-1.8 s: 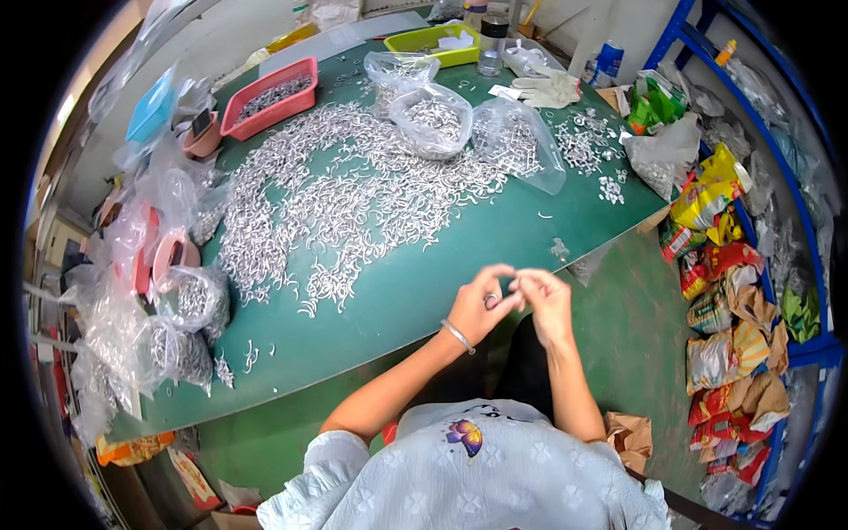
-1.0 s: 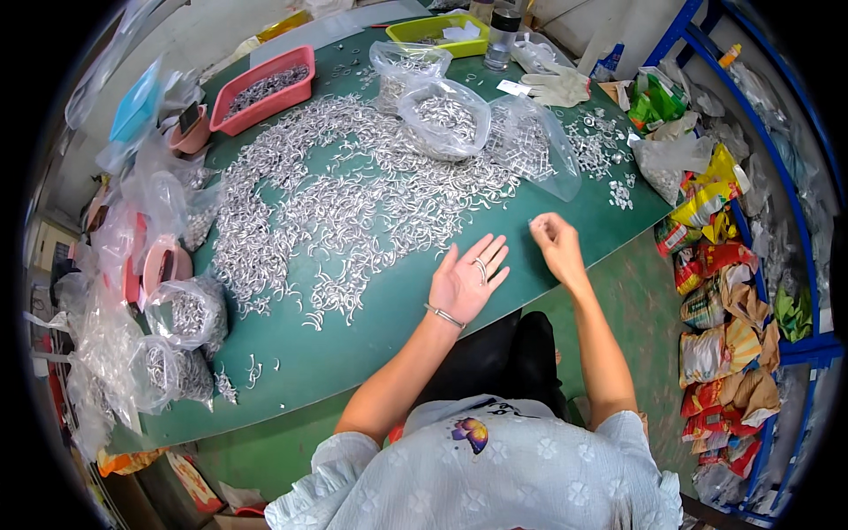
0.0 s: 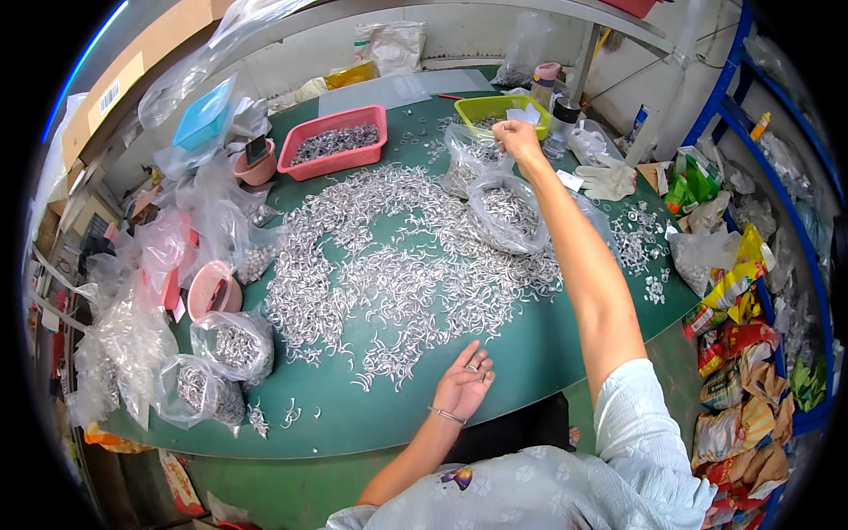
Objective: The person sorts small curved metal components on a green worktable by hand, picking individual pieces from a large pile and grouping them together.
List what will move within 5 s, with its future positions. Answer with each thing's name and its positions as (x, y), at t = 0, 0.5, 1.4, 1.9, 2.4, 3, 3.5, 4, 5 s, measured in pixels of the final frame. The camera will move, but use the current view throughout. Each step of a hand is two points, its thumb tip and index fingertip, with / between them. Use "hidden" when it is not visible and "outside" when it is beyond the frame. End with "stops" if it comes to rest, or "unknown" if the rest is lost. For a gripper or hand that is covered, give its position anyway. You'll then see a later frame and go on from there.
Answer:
left hand: (476, 374)/(477, 340) (461, 180)/(480, 183) (494, 209)/(488, 206) (483, 203)/(477, 199) (478, 213)/(483, 215) (233, 361)/(228, 354) (254, 406)/(249, 397) (312, 419)/(293, 405) (326, 471)/(324, 472)
right hand: (490, 129)/(489, 128) (545, 221)/(538, 214) (507, 196)/(510, 199) (500, 193)/(507, 196) (501, 217)/(501, 215) (458, 323)/(456, 321) (441, 348)/(426, 345) (462, 371)/(456, 364) (577, 328)/(578, 320)

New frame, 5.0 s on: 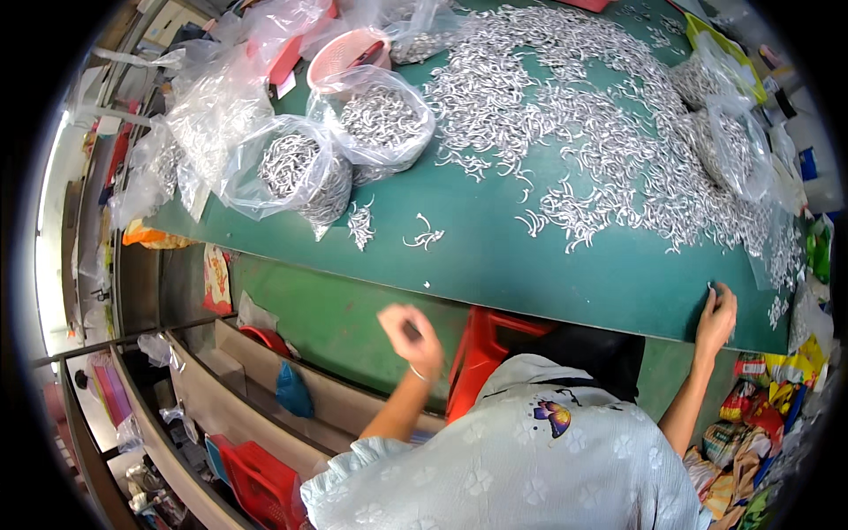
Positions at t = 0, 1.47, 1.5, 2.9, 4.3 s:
red plastic stool: (480, 355) (474, 360) (474, 360) (477, 325) hidden
left hand: (416, 310)/(414, 311) (484, 366)/(482, 356) (483, 366)/(482, 356) (540, 147)/(522, 108) (548, 265)/(565, 235)
right hand: (715, 293)/(719, 287) (551, 214)/(541, 177) (562, 219)/(553, 178) (574, 154)/(586, 118) (607, 236)/(612, 204)

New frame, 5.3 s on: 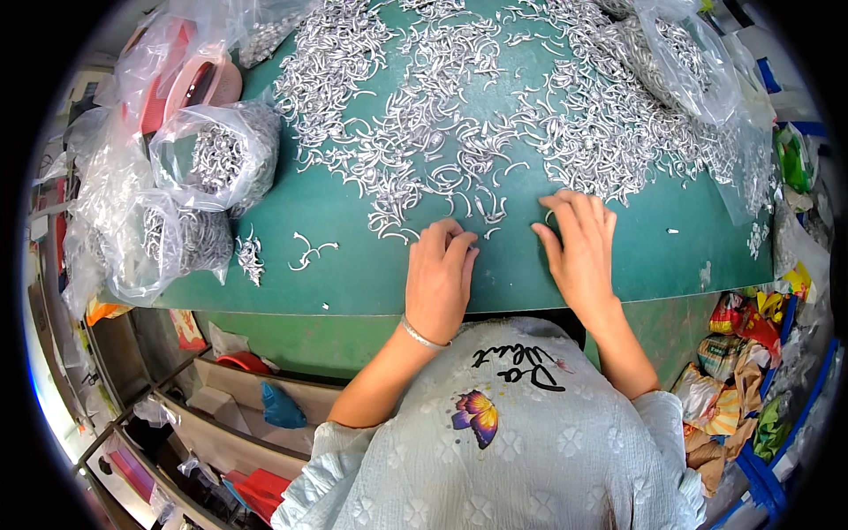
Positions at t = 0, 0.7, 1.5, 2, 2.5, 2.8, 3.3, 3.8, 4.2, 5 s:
left hand: (469, 256)/(472, 232) (486, 284)/(484, 237) (513, 220)/(530, 185) (520, 247)/(549, 224) (501, 250)/(517, 234) (530, 251)/(563, 220) (487, 225)/(506, 199) (523, 272)/(543, 250) (518, 264)/(537, 245) (547, 257)/(561, 243)
right hand: (540, 227)/(544, 205) (505, 269)/(510, 246) (559, 210)/(573, 173) (625, 211)/(628, 199) (617, 237)/(627, 227) (604, 238)/(612, 230) (602, 246)/(609, 238) (617, 225)/(623, 220) (631, 234)/(634, 226) (668, 232)/(674, 230)

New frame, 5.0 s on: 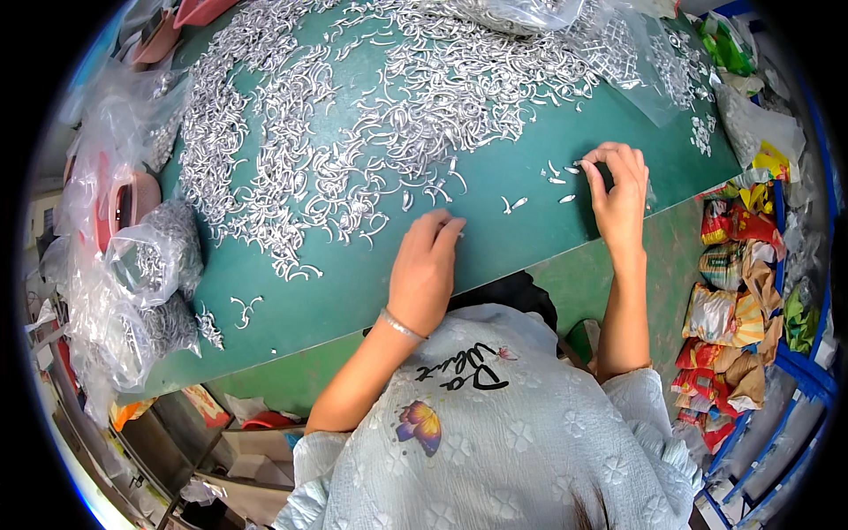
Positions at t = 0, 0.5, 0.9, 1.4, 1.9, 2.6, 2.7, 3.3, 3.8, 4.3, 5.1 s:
left hand: (449, 241)/(458, 222) (480, 225)/(491, 192) (463, 222)/(473, 188) (435, 220)/(441, 188) (405, 237)/(405, 210) (380, 242)/(380, 216) (392, 239)/(393, 211) (392, 251)/(387, 232) (394, 275)/(385, 261) stops
right hand: (583, 165)/(589, 160) (595, 198)/(601, 195) (507, 234)/(512, 200) (520, 182)/(523, 171) (531, 186)/(534, 176) (475, 234)/(471, 218) (438, 214)/(436, 199) (418, 238)/(418, 225) (514, 201)/(519, 198) (515, 202)/(523, 185) (463, 197)/(465, 186)

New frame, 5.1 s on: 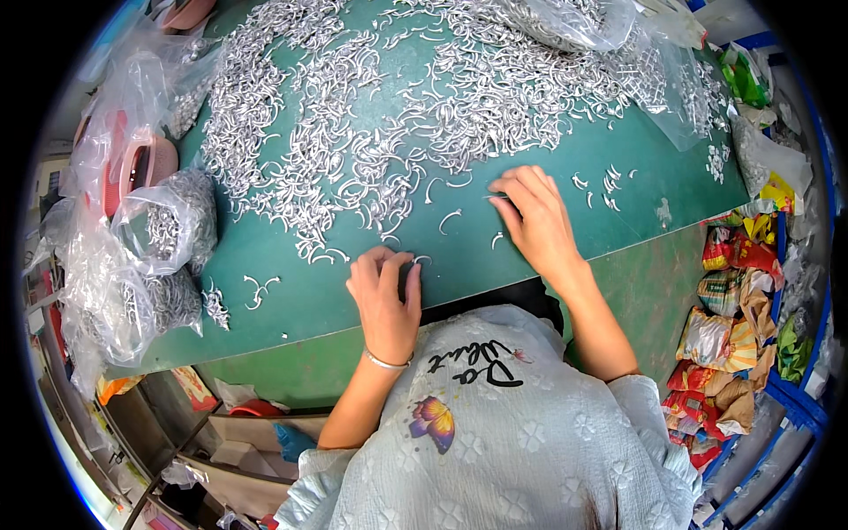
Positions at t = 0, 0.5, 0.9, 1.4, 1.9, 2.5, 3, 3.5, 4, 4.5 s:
left hand: (414, 270)/(408, 254) (411, 273)/(405, 258) (403, 277)/(396, 263) (391, 289)/(381, 277) (392, 295)/(378, 273) (381, 281)/(375, 263) (374, 286)/(362, 263) (372, 289)/(364, 268) (370, 291)/(350, 266) (359, 292)/(353, 284)
right hand: (495, 198)/(499, 188) (563, 208)/(569, 194) (405, 227)/(400, 185) (404, 225)/(384, 205) (428, 203)/(421, 180) (416, 195)/(417, 186) (418, 249)/(411, 241) (424, 264)/(420, 258) (388, 288)/(381, 276) (420, 269)/(418, 258)

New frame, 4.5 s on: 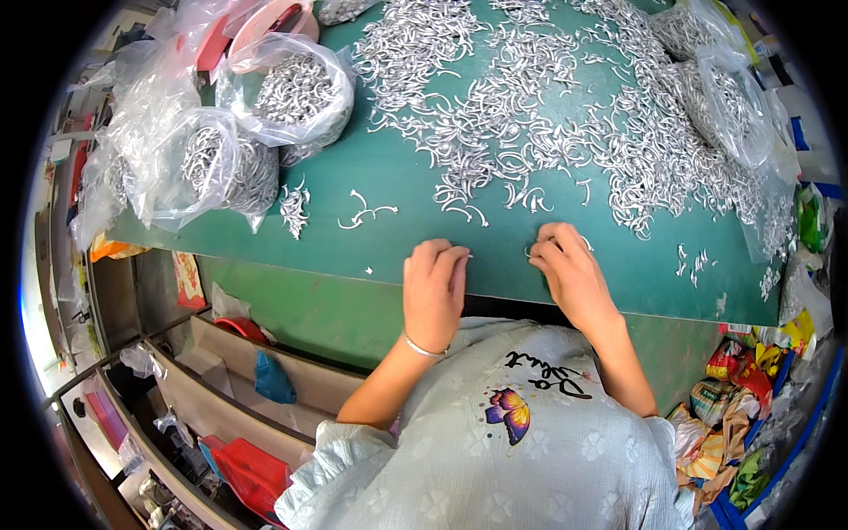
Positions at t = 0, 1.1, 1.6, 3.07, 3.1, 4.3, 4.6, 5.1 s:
left hand: (463, 259)/(465, 250) (436, 256)/(435, 246) (458, 257)/(465, 243) (501, 258)/(508, 239) (501, 261)/(508, 243) (494, 272)/(508, 259) (500, 271)/(514, 259) (495, 273)/(505, 259)
right hand: (532, 264)/(538, 253) (510, 254)/(508, 245) (463, 215)/(454, 196) (539, 224)/(543, 211) (543, 221)/(546, 208) (560, 212)/(557, 186) (524, 163)/(531, 129) (610, 179)/(613, 164)

